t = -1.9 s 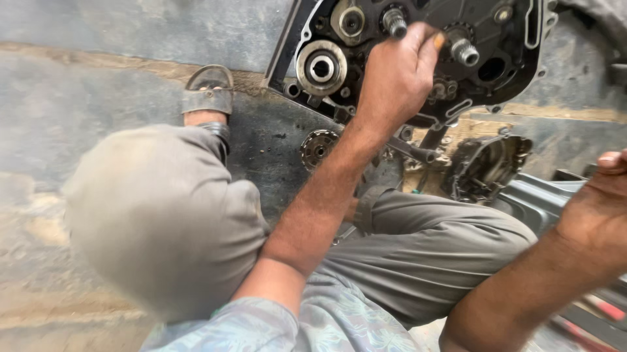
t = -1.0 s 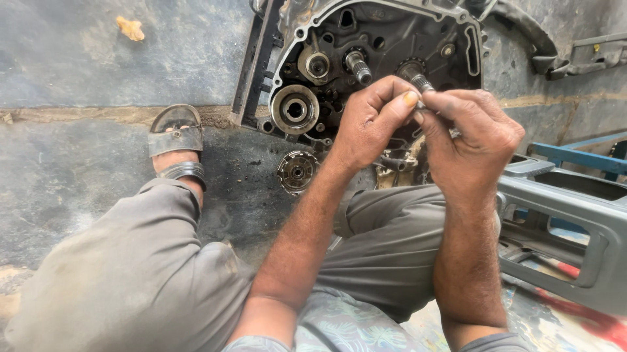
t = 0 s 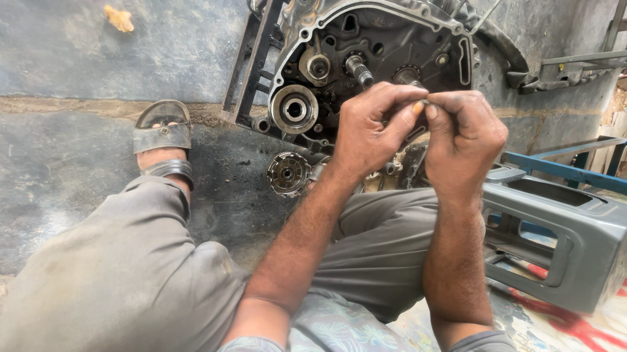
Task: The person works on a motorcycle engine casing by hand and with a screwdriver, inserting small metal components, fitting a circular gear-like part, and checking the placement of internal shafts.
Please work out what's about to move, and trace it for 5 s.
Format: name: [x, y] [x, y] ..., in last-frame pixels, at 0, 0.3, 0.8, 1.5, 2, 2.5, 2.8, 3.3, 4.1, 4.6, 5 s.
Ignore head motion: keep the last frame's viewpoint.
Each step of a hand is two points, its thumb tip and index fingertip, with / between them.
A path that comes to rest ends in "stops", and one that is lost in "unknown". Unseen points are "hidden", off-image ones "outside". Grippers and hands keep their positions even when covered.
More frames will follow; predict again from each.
left hand: [414, 104]/[422, 91] [413, 99]/[420, 92] [411, 105]/[419, 98] [432, 124]/[444, 95] [419, 135]/[423, 98] [383, 99]/[383, 91] [376, 81]/[378, 78] [373, 75]/[373, 65] [374, 83]/[372, 72] [382, 86]/[381, 74] [380, 84]/[378, 75]
right hand: [430, 100]/[431, 104] [425, 103]/[436, 94] [418, 107]/[432, 100] [433, 117]/[443, 115] [417, 127]/[425, 115] [485, 125]/[487, 118] [502, 123]/[490, 118] [514, 122]/[487, 129] [503, 130]/[481, 132] [401, 100]/[395, 54] [388, 78]/[382, 44]

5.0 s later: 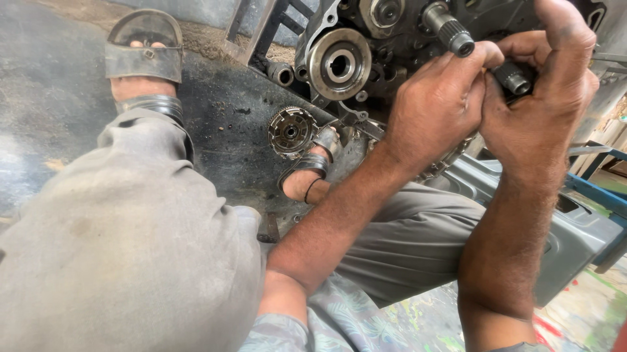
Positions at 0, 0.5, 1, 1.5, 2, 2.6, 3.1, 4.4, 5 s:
left hand: [487, 71]/[495, 61] [484, 68]/[497, 44] [481, 86]/[508, 27] [480, 87]/[518, 11] [465, 89]/[504, 17] [461, 91]/[493, 10] [463, 91]/[494, 23] [459, 90]/[482, 29] [457, 95]/[481, 27]
right hand: [498, 66]/[541, 24] [504, 74]/[546, 23] [502, 68]/[542, 32] [504, 63]/[541, 44] [497, 52]/[541, 34] [502, 78]/[531, 51] [501, 55]/[501, 48] [514, 49]/[503, 44] [515, 74]/[534, 38]

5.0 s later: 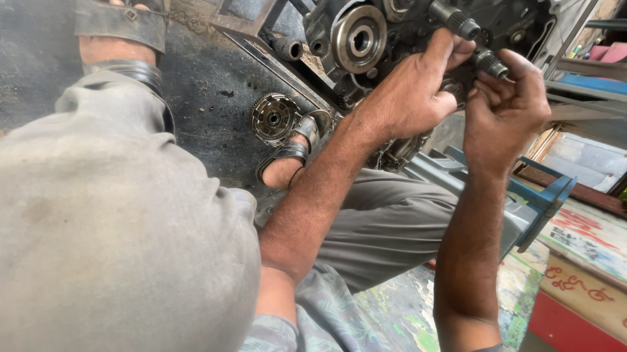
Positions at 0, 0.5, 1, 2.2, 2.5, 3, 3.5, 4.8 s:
left hand: [433, 97]/[460, 35] [445, 91]/[468, 50] [436, 95]/[465, 40] [479, 62]/[494, 28] [480, 69]/[499, 39] [469, 74]/[495, 37] [470, 72]/[497, 31] [473, 62]/[506, 11]
right hand: [485, 82]/[504, 50] [489, 55]/[487, 45] [484, 51]/[483, 56] [529, 73]/[557, 52] [575, 105]/[575, 92] [594, 155]/[572, 136] [607, 156]/[580, 131] [606, 137]/[561, 118]

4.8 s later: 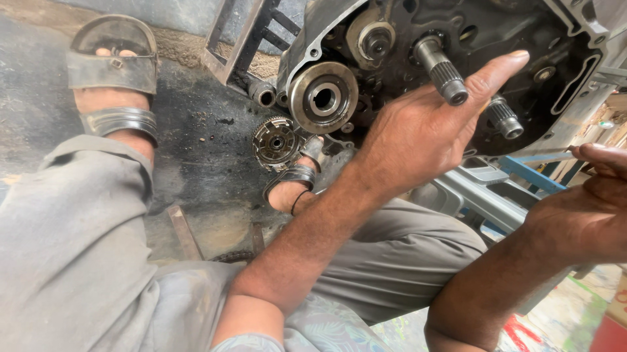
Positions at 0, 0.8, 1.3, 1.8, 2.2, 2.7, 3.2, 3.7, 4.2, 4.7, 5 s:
left hand: [472, 107]/[505, 63] [478, 101]/[491, 85] [477, 100]/[489, 85] [480, 95]/[494, 78] [479, 103]/[491, 86] [471, 109]/[490, 86] [468, 112]/[483, 91] [482, 100]/[488, 85] [474, 116]/[488, 90] [482, 116]/[492, 87] [482, 106]/[496, 81]
right hand: outside/[592, 166] outside/[598, 161] outside/[592, 163] outside/[591, 168] outside/[596, 161] [505, 133]/[580, 104] [491, 129]/[566, 97] [500, 127]/[566, 96] [501, 128]/[569, 96] [501, 125]/[555, 95] [503, 124]/[559, 95]

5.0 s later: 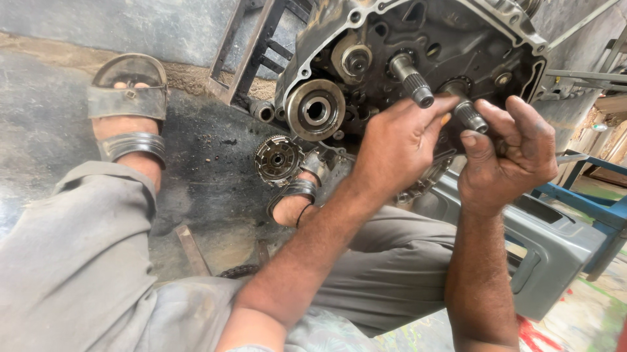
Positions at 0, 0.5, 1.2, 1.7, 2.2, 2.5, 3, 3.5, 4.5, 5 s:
small silver metal pin: hidden hidden hidden hidden hidden hidden [464, 97] [477, 90] hidden hidden
left hand: [446, 119]/[455, 97] [448, 113]/[461, 78] [453, 120]/[460, 99] [451, 114]/[460, 85] [456, 114]/[470, 85] [462, 114]/[459, 104] [459, 106]/[451, 97] [456, 107]/[445, 87] [448, 108]/[425, 64] unknown
right hand: [467, 133]/[514, 105] [487, 138]/[514, 108] [504, 154]/[546, 104] [499, 126]/[539, 94] [480, 115]/[501, 72] [461, 100]/[478, 87] [466, 93]/[473, 87] [483, 91]/[491, 84] [477, 114]/[482, 103] [470, 103]/[462, 95]

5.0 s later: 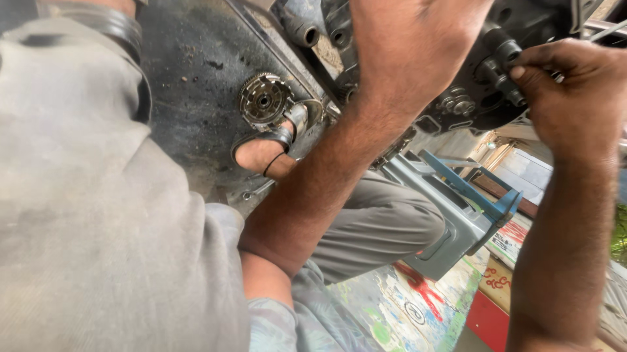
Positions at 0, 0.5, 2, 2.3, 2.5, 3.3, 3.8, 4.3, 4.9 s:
right hand: [521, 73]/[521, 62] [502, 53]/[509, 49] [544, 90]/[557, 69] [483, 98]/[511, 88] [481, 102]/[502, 96] [472, 110]/[485, 110] [488, 92]/[501, 88] [577, 102]/[583, 89] [610, 116]/outside

